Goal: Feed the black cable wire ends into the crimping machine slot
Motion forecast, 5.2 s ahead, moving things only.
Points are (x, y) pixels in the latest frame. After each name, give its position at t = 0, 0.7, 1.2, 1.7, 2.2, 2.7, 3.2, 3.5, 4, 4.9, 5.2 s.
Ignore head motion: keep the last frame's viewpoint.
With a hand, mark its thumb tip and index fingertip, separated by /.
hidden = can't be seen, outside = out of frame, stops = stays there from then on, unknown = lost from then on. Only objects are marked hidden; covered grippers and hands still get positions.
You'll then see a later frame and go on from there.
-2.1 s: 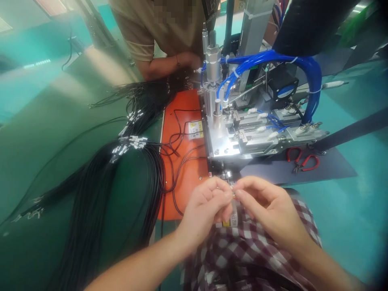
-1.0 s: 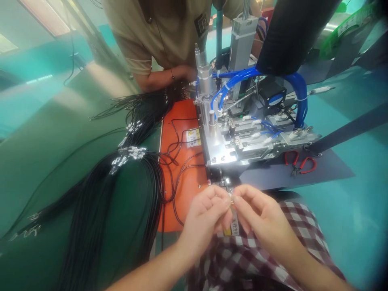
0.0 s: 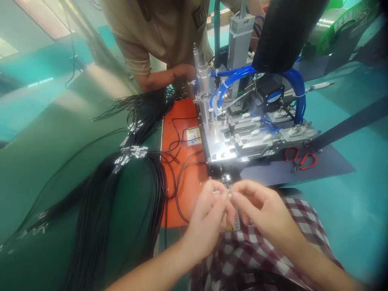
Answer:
black cable with stripped wire ends: (178, 204) (178, 203) (174, 205) (174, 200) (173, 198) (171, 194) stops
left hand: (228, 191)/(227, 199) (229, 192)/(226, 200) (233, 192)/(227, 195) (225, 187)/(226, 194) (224, 187)/(230, 192) (218, 183)/(224, 182) (214, 182)/(224, 178) (214, 180)/(224, 174) (217, 182)/(225, 174) stops
right hand: (230, 193)/(232, 201) (232, 198)/(237, 209) (230, 190)/(236, 202) (241, 174)/(238, 187) (233, 176)/(240, 190) (234, 172)/(239, 183) (232, 173)/(234, 183) stops

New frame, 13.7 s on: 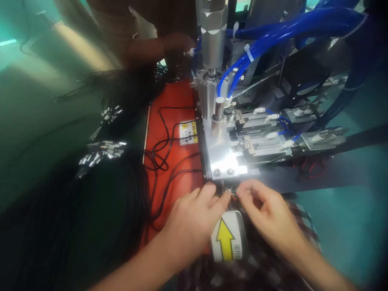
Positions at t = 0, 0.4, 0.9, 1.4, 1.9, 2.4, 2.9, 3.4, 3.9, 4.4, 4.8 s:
right hand: (239, 191)/(240, 199) (239, 195)/(240, 202) (240, 194)/(240, 200) (239, 197)/(238, 204) (240, 193)/(240, 200) (237, 201)/(236, 206) (242, 196)/(241, 203) (242, 187)/(237, 192) (238, 192)/(235, 196) (235, 187)/(235, 195) (238, 185)/(246, 203)

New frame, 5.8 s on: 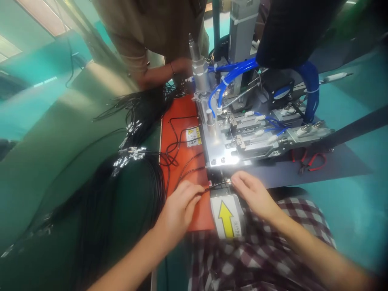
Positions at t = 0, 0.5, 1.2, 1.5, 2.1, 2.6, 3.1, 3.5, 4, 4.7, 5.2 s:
black cable with stripped wire ends: (166, 198) (167, 203) (168, 199) (168, 200) (165, 191) hidden hidden hidden (174, 181) stops
black cable with stripped wire ends: hidden hidden hidden hidden hidden hidden outside (149, 225) (165, 224) (170, 215) (166, 216)
left hand: (195, 194)/(204, 192) (194, 201)/(203, 187) (189, 202)/(204, 185) (189, 201)/(204, 185) (190, 178)/(201, 169) (184, 185)/(198, 162) (186, 185)/(200, 160) (213, 244)/(223, 217) (226, 226)/(234, 237) (234, 209)/(235, 217) (229, 216)/(224, 223)
right hand: (231, 176)/(240, 190) (231, 177)/(239, 190) (237, 175)/(246, 190) (268, 188)/(271, 205) (267, 242)/(272, 258) (219, 276)/(230, 285) outside (246, 280)/outside (251, 216)/(245, 207) (246, 205)/(242, 208) (244, 207)/(241, 210)

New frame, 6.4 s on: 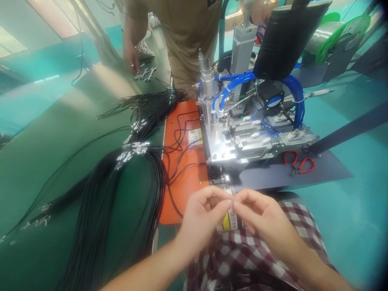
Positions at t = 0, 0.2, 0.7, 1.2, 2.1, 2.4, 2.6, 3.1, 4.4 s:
left hand: (233, 201)/(231, 202) (231, 200)/(230, 202) (233, 202)/(229, 205) (232, 201)/(226, 204) (232, 202)/(228, 210) (234, 201)/(229, 209) (233, 202)/(228, 210) (233, 198)/(227, 206) (228, 194)/(224, 200)
right hand: (230, 203)/(235, 213) (231, 205)/(232, 208) (232, 200)/(234, 205) (231, 200)/(236, 208) (234, 197)/(232, 199) (235, 197)/(236, 202) (235, 195)/(236, 205) (236, 197)/(237, 208) (232, 196)/(232, 202)

